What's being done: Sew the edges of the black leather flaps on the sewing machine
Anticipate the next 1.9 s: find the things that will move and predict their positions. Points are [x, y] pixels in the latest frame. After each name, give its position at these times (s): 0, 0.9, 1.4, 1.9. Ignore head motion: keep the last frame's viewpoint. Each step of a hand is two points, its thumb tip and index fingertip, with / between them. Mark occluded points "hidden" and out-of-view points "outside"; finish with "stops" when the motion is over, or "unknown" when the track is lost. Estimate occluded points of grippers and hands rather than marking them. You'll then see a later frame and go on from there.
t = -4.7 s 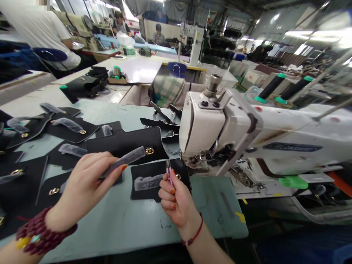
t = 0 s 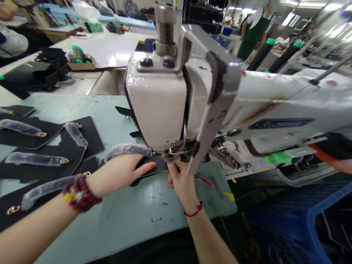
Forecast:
black leather flap with wrapped handle: [140, 166] [133, 169] [133, 170] [132, 164]
left hand: [152, 168]/[153, 164] [162, 168]/[161, 172] [164, 166]/[165, 172] [165, 158]/[164, 166]
right hand: [168, 159]/[168, 177] [168, 167]/[168, 179] [169, 164]/[167, 175] [167, 169]/[164, 178]

